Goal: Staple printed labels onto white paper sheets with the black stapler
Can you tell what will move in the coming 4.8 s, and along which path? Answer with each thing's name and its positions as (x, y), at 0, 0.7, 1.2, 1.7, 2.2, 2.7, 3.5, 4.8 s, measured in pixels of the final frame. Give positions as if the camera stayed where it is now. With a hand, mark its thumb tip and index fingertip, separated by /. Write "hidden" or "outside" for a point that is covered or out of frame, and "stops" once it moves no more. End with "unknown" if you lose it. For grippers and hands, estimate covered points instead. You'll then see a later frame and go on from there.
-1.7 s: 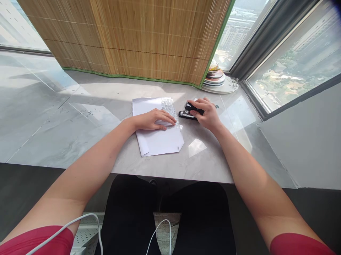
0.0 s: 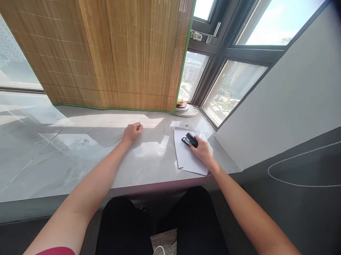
black stapler: (190, 140) (188, 142) (187, 142) (187, 142) (187, 142) (133, 144) (137, 145) (141, 146)
stack of white paper sheets: (191, 151) (188, 150) (188, 150) (188, 150) (188, 150) (133, 155) stops
left hand: (141, 127)/(140, 131) (136, 141)/(137, 136) (87, 154)/(86, 145) (89, 155)/(87, 146) (88, 156)/(87, 147) (121, 166)/(119, 150) (110, 161)/(109, 145) (71, 163)/(73, 177)
right hand: (189, 143)/(193, 143) (200, 140)/(200, 145) (191, 130)/(189, 127) (156, 131)/(156, 125) (138, 129)/(137, 122) (132, 151)/(132, 146) (140, 149)/(140, 145) (134, 148)/(138, 146)

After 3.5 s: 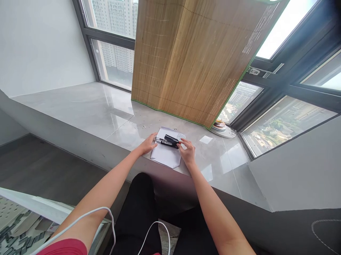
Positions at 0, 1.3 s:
left hand: (157, 143)/(158, 133) (140, 134)/(140, 142)

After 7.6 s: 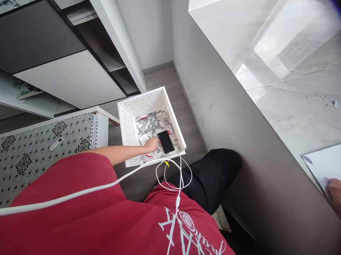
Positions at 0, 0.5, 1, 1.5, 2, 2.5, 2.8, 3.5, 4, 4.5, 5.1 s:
stack of white paper sheets: (326, 168) (326, 168) (326, 168) (326, 168) (326, 168) (326, 168) (326, 168) (326, 168) (326, 168) outside outside
strip of staples: hidden hidden (177, 124) (324, 101) hidden hidden hidden hidden hidden outside outside
left hand: (157, 150)/(160, 145) (159, 147)/(158, 147) (176, 124)/(176, 122) (310, 81)/(336, 94) (336, 103)/outside (335, 108)/(340, 114) outside/(333, 117) outside/(338, 114) (340, 110)/(337, 114) outside outside

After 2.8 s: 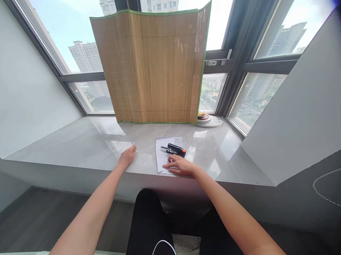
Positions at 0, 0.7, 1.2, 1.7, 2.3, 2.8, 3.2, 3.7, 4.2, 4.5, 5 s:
black stapler: (175, 150) (176, 149) (197, 138) (196, 139) (201, 138) (196, 138) (187, 143) (180, 151) (192, 140) (194, 140) (189, 141)
stack of white paper sheets: (169, 154) (169, 154) (169, 154) (174, 154) (173, 147) (168, 151) (166, 153) (169, 154) (165, 152) (168, 155) (169, 157)
left hand: (135, 148)/(136, 152) (133, 149)/(136, 150) (133, 150)/(136, 150) (158, 150)/(164, 148) (152, 155)/(162, 154) (157, 165)/(170, 163) (170, 175)/(178, 162) (173, 174)/(181, 170) (157, 162)/(160, 165) (158, 161)/(167, 160) (161, 157)/(174, 156)
right hand: (169, 170)/(163, 168) (180, 154)/(178, 144) (202, 142)/(202, 140) (201, 142)/(202, 140) (206, 141)/(207, 139) (202, 141)/(202, 139) (193, 146)/(192, 142) (185, 152)/(184, 149) (197, 142)/(198, 140) (199, 142)/(200, 139) (195, 143)/(195, 141)

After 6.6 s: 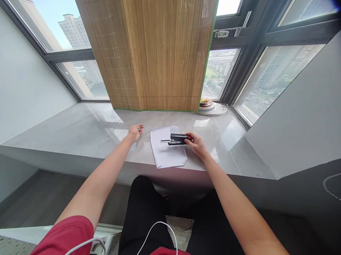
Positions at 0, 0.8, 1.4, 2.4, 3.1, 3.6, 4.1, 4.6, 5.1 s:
black stapler: (180, 140) (178, 141) (178, 141) (167, 144) (159, 148) (151, 145) (146, 142) (167, 143) (175, 146)
stack of white paper sheets: (168, 147) (168, 147) (168, 147) (168, 147) (168, 147) (157, 146) (164, 146) (173, 145) (173, 145)
strip of staples: (140, 128) (163, 143) hidden hidden hidden hidden hidden hidden hidden
left hand: (142, 125)/(143, 126) (166, 145)/(168, 144) (170, 145)/(169, 144) (149, 137)/(149, 136) (146, 126)/(147, 126) (142, 128)/(147, 125) unknown
right hand: (184, 140)/(184, 137) (183, 141)/(182, 138) (183, 141)/(182, 138) (172, 145)/(173, 142) (163, 150)/(164, 147) (154, 147)/(155, 144) (150, 145)/(151, 142) (170, 147)/(169, 144) (179, 148)/(178, 144)

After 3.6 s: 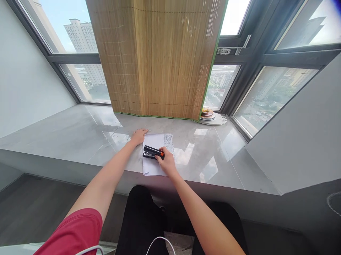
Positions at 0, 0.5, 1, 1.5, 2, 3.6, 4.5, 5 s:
black stapler: (153, 153) (148, 149) (169, 151) (178, 155) (179, 156) (177, 157) (158, 164) (175, 155)
stack of white paper sheets: (158, 154) (166, 154) (176, 154) stops
right hand: (156, 156)/(158, 153) (151, 153)/(153, 150) (173, 156)/(172, 153) (182, 158)/(181, 153) (190, 155)/(184, 151) unknown

